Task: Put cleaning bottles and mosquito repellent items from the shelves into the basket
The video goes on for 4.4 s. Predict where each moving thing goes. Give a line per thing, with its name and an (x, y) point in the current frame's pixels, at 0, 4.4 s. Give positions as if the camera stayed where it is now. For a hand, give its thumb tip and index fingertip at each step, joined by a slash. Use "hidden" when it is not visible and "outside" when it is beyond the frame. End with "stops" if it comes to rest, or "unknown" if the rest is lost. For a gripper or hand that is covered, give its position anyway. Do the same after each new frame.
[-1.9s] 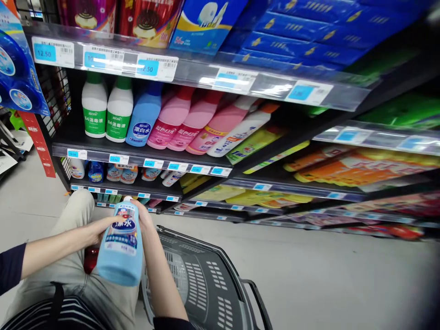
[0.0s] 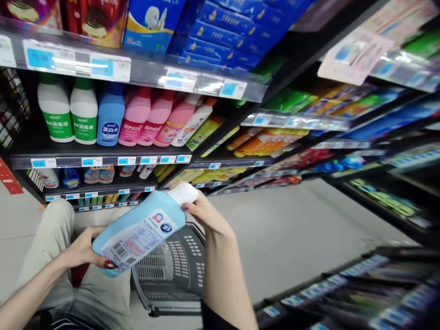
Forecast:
white and green disinfectant bottle: (56, 112) (83, 256)
left hand: (111, 267)/(118, 244) (91, 254)/(90, 252)
right hand: (176, 201)/(169, 192) (100, 213)/(99, 199)

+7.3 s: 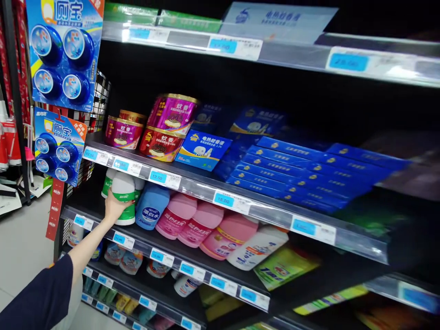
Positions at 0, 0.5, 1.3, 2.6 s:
white and green disinfectant bottle: (124, 199) (113, 219) (55, 321) (92, 311)

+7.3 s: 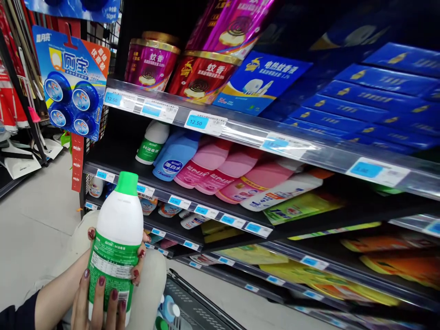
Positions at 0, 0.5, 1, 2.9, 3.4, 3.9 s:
white and green disinfectant bottle: (115, 252) (115, 252) (169, 320) hidden hidden hidden
white and green disinfectant bottle: (152, 144) (152, 144) (152, 144) (152, 145) (137, 167) (140, 252)

